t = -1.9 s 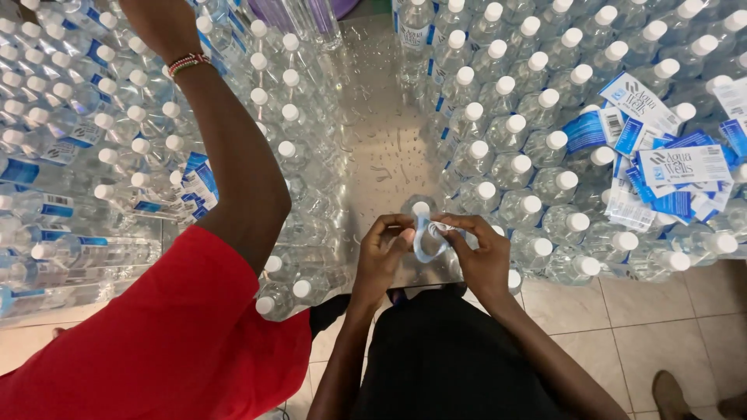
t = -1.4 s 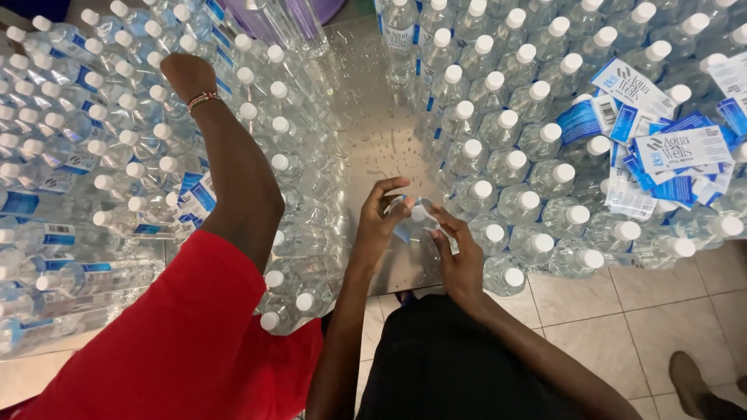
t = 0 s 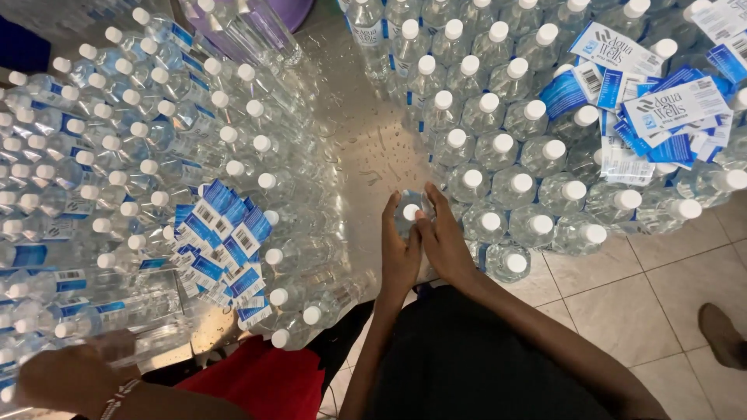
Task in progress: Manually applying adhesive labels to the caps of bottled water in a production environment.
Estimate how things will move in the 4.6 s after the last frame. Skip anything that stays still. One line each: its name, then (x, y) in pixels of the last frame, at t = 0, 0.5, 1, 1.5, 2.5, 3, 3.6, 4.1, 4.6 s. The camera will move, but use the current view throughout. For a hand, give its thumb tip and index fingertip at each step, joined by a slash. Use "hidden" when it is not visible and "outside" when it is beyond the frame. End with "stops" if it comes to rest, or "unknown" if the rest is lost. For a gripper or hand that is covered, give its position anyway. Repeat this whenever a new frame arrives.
left hand: (414, 224)/(398, 194) (406, 226)/(388, 196) (405, 227)/(387, 199) (409, 227)/(389, 197) (398, 221)/(391, 199) (399, 227)/(387, 204) (396, 231)/(390, 206) (402, 235)/(387, 208) (401, 239)/(388, 208)
right hand: (420, 213)/(429, 184) (428, 209)/(422, 185) (422, 202)/(416, 197) (428, 189)/(417, 183) (426, 202)/(412, 196) (432, 207)/(417, 189) (436, 201)/(420, 195) (432, 202)/(413, 198) (431, 204)/(423, 213)

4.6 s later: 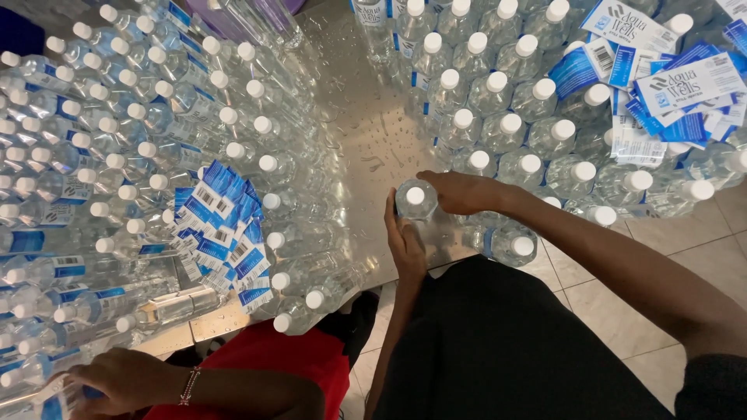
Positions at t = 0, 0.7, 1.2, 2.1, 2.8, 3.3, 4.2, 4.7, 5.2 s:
clear water bottle with white cap: (416, 202) (414, 201) (407, 204) (379, 39) stops
blue and white sleeve label: (416, 203) (413, 203) (403, 208) (379, 42) stops
clear water bottle with white cap: (274, 20) (274, 20) (274, 20) (274, 20) outside (311, 83) (411, 186) stops
blue and white sleeve label: (684, 84) (684, 84) (684, 84) (684, 84) (684, 84) (684, 84) (684, 84) (684, 84) (671, 60)
left hand: (404, 224)/(391, 192) (395, 217)/(396, 214) (391, 213)/(390, 211) (381, 252)/(377, 238) (403, 298)/(410, 292) (415, 285)/(420, 274) (459, 265)/(461, 259) (443, 260)/(445, 256) (449, 256)/(451, 253)
right hand: (435, 188)/(427, 198) (436, 199)/(417, 176) (411, 214)/(399, 193) (380, 30)/(376, 6) outside (312, 75)/(307, 57) (554, 77)/(555, 50) (638, 80)/(636, 62) (683, 47)/(686, 44)

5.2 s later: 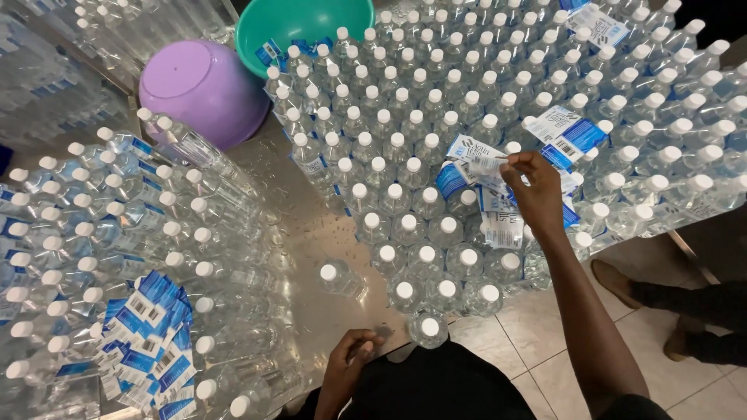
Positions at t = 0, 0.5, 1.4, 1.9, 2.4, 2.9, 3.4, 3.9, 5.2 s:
blue and white sleeve label: (514, 170) (389, 258) (376, 312) (372, 294) (363, 313) (364, 302) (340, 282) (348, 278) (342, 273)
left hand: (371, 341)/(376, 338) (372, 288)/(352, 266) (317, 290)/(345, 326) (350, 304)/(344, 297) (327, 314)/(332, 314) (331, 307)/(334, 297) (305, 290)/(308, 278) (319, 260)/(325, 253) (323, 288)/(317, 254)
right hand: (504, 166)/(507, 164) (406, 247)/(404, 237) (352, 285)/(380, 302) (341, 297)/(346, 265) (352, 306)/(350, 297) (356, 295)/(347, 289) (353, 286)/(348, 279) (346, 283)/(343, 272) (338, 297)/(355, 262)

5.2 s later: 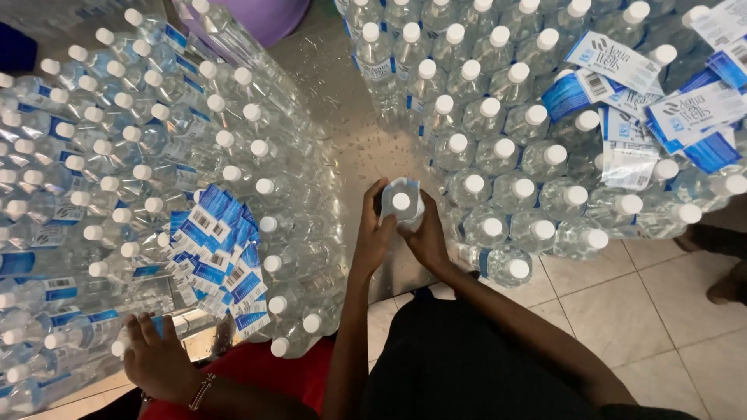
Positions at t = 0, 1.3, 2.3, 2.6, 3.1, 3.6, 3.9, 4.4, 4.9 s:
clear water bottle with white cap: (402, 208) (399, 247) (399, 247) (400, 245) (394, 245) (373, 185) (384, 111) hidden hidden
blue and white sleeve label: (402, 199) (398, 242) (399, 246) (401, 246) (392, 244) (367, 181) (382, 112) hidden hidden
clear water bottle with white cap: (257, 92) (257, 92) (257, 92) (257, 92) (257, 92) (257, 92) (257, 92) (257, 92) (310, 112)
left hand: (391, 218)/(384, 179) (383, 255)/(377, 231) (372, 253)/(375, 229) (377, 259)/(376, 246) (371, 253)/(376, 245) (372, 262)/(361, 249) (376, 282)/(366, 264) (400, 300)/(406, 291) (403, 303)/(410, 296)
right hand: (400, 226)/(420, 190) (419, 236)/(408, 219) (420, 232)/(407, 217) (426, 239)/(414, 219) (393, 251)/(393, 233) (367, 176)/(366, 159) (376, 88)/(386, 72) (266, 108)/(265, 86) (296, 100)/(299, 82)

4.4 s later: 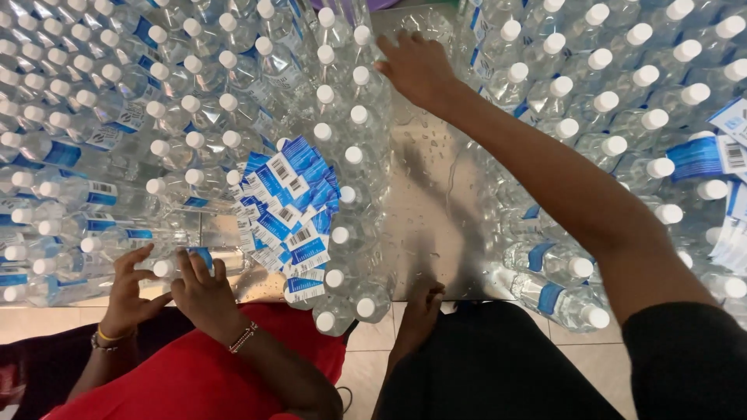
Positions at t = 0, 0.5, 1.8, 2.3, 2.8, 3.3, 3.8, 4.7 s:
clear water bottle with white cap: (366, 54) (409, 81) (491, 229) stops
blue and white sleeve label: hidden hidden outside (567, 253) (485, 281) (507, 288) (515, 281) (504, 288)
left hand: (440, 295)/(445, 287) (445, 298)/(450, 294) (563, 284)/(570, 286) (546, 249)/(549, 233) (479, 262)/(504, 276) (519, 291)/(502, 261) (511, 277)/(494, 265) (496, 273)/(493, 277)
right hand: (375, 61)/(381, 39) (403, 63)/(410, 46) outside (601, 291)/(600, 268) (461, 324)/(489, 325) (511, 244)/(524, 263) (509, 289)/(552, 259) (518, 282)/(525, 270)

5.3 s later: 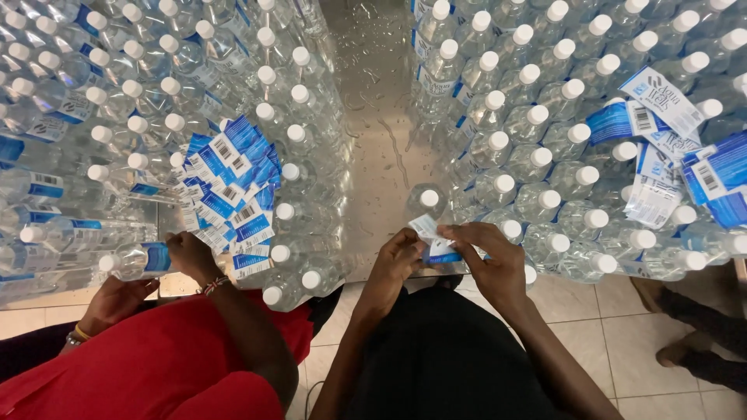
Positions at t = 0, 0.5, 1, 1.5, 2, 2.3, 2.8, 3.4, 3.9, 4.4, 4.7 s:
clear water bottle with white cap: (426, 207) (426, 207) (426, 207) (426, 207) (425, 206) (426, 206) (410, 218) stops
blue and white sleeve label: (437, 239) (425, 208) (431, 199) (433, 197) (432, 198) (433, 197) (415, 209) (409, 207) (407, 207) (403, 205) (405, 211)
left hand: (424, 242)/(425, 241) (400, 207)/(392, 202) (438, 180)/(427, 175) (429, 173)/(430, 172) (419, 181)/(423, 168) (420, 178)/(431, 171) (392, 209)/(401, 186) (393, 209)/(397, 187) (391, 197)/(396, 190) (387, 206)/(390, 188) (386, 201)/(393, 188)
right hand: (450, 240)/(444, 230) (450, 226)/(449, 218) (448, 209)/(450, 199) (451, 210)/(450, 196) (450, 200)/(450, 179) (460, 198)/(448, 183) (444, 217)/(445, 195) (425, 213)/(422, 189) (426, 204)/(419, 186) (426, 211)/(420, 185) (426, 211)/(419, 187)

